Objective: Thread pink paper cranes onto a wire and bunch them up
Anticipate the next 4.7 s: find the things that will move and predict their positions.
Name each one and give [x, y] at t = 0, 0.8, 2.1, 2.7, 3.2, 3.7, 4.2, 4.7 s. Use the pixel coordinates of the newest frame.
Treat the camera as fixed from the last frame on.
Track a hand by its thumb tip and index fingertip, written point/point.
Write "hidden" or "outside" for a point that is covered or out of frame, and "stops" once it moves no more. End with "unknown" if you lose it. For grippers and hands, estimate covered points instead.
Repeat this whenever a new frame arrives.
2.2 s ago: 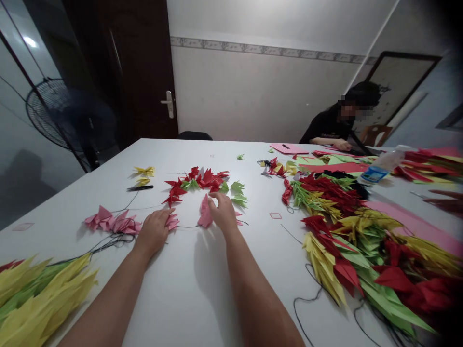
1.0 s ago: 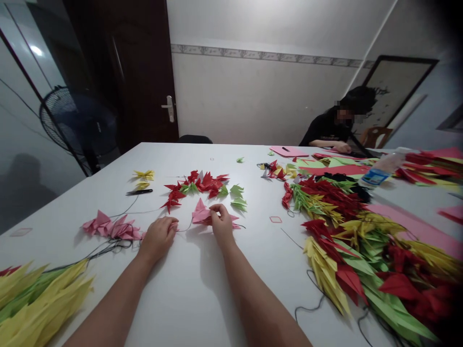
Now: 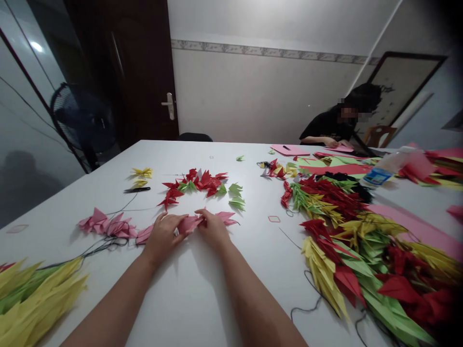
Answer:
pink paper cranes strung on a wire: [188, 225] [186, 226] [167, 226] [181, 225] [180, 227] [178, 230] [175, 230] [172, 232]
left hand: [189, 229]/[188, 216] [190, 231]/[187, 221] [167, 229]/[167, 220] [182, 234]/[175, 226] [182, 233]/[181, 219] [179, 233]/[179, 223] [177, 236]/[178, 222] [180, 238]/[178, 226]
right hand: [202, 224]/[195, 215] [215, 210]/[211, 208] [194, 220]/[196, 217] [195, 219]/[199, 217] [193, 230]/[186, 222] [205, 213]/[202, 208] [211, 212]/[207, 210] [185, 232]/[179, 228]

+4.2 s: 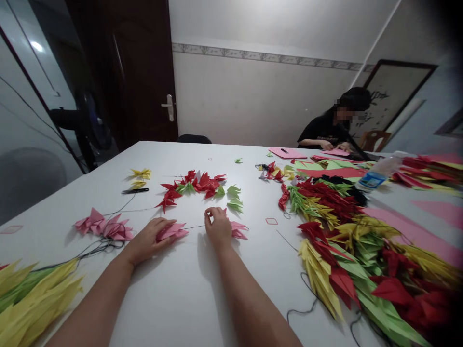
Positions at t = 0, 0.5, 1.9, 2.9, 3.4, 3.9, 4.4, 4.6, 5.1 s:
pink paper cranes strung on a wire: [173, 232] [170, 234] [164, 230] [166, 236] [154, 236] [166, 235] [167, 236] [167, 235] [161, 234]
left hand: [175, 237]/[176, 224] [178, 240]/[176, 228] [224, 224]/[221, 221] [195, 251]/[209, 242] [180, 243]/[193, 236] [251, 238]/[251, 226] [223, 234]/[217, 225] [209, 235]/[206, 228] [199, 238]/[198, 229]
right hand: [209, 214]/[205, 212] [182, 234]/[176, 230] [244, 230]/[243, 230] [261, 216]/[254, 214] [260, 214]/[253, 211] [249, 214]/[245, 212] [249, 212]/[245, 212] [249, 217]/[246, 217] [266, 212]/[263, 211]

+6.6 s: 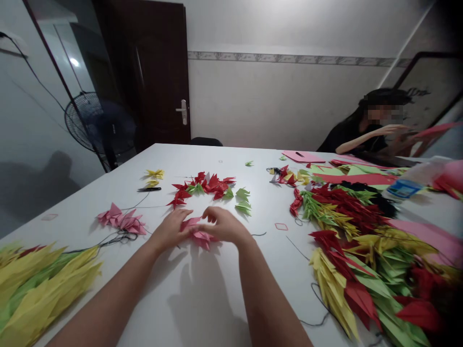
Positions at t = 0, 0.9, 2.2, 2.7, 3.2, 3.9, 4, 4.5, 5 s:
pink paper cranes strung on a wire: [198, 233] [196, 229] [192, 230] [193, 230] [188, 228] [182, 228] [181, 228] [202, 225] [205, 227]
left hand: [195, 225]/[193, 212] [188, 227]/[192, 219] [196, 235]/[194, 223] [195, 233]/[194, 224] [186, 229]/[189, 223] [221, 234]/[221, 228] [221, 232]/[220, 224] [211, 230]/[208, 217] [215, 230]/[208, 221]
right hand: [204, 224]/[208, 220] [215, 223]/[211, 223] [203, 233]/[199, 228] [209, 227]/[203, 227] [209, 223]/[205, 225] [231, 229]/[232, 230] [230, 224]/[232, 225] [229, 218]/[234, 219] [231, 219]/[234, 220]

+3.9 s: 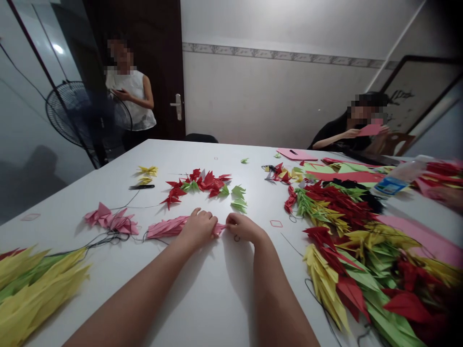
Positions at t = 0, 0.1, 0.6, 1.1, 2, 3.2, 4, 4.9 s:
pink paper cranes strung on a wire: [176, 227] [176, 227] [197, 223] [200, 226] [189, 231] [200, 285] outside outside
left hand: [217, 233]/[217, 226] [217, 231]/[216, 222] [207, 228]/[203, 215] [210, 229]/[204, 219] [195, 236]/[191, 224] [200, 274]/[200, 268] outside outside/[114, 325]
right hand: [227, 227]/[228, 228] [226, 222]/[228, 223] [225, 216]/[230, 217] [227, 217]/[230, 218] [230, 217]/[233, 219] [207, 269]/[211, 283] outside [147, 340]/outside

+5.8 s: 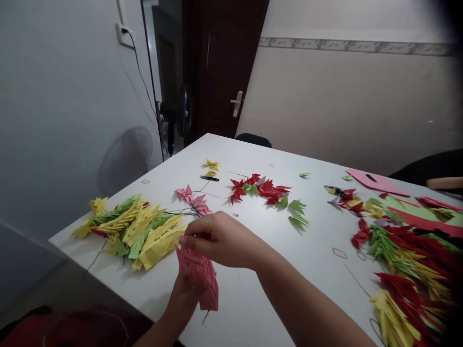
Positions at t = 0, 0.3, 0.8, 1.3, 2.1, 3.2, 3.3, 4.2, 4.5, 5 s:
pink paper cranes strung on a wire: [200, 273] [168, 253] [159, 233] [160, 229] [142, 242] [139, 247] [138, 246] [143, 238] stops
left hand: [206, 273]/[200, 252] [179, 248]/[173, 234] [164, 233]/[161, 218] [160, 229]/[154, 215] [174, 240]/[175, 222] [176, 242]/[175, 220] [177, 241]/[174, 219] [214, 260]/[207, 235] [226, 262]/[221, 237] [260, 278]/[262, 256]
right hand: [184, 238]/[190, 250] [183, 204]/[192, 211] [201, 190]/[206, 193] [222, 177]/[220, 175] [194, 202]/[190, 203] [219, 165]/[218, 166] [229, 177]/[226, 177] [250, 231]/[248, 220] [340, 305]/[324, 290] [289, 211]/[303, 204]

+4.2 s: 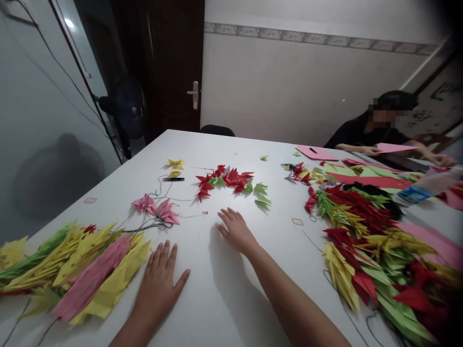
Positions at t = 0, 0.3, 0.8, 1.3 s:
left hand: [186, 270]/[176, 245] [199, 269]/[191, 242] [235, 272]/[234, 249] [234, 271]/[235, 248]
right hand: [219, 228]/[217, 216] [300, 276]/[288, 264] [253, 197]/[264, 187] [230, 189]/[233, 180]

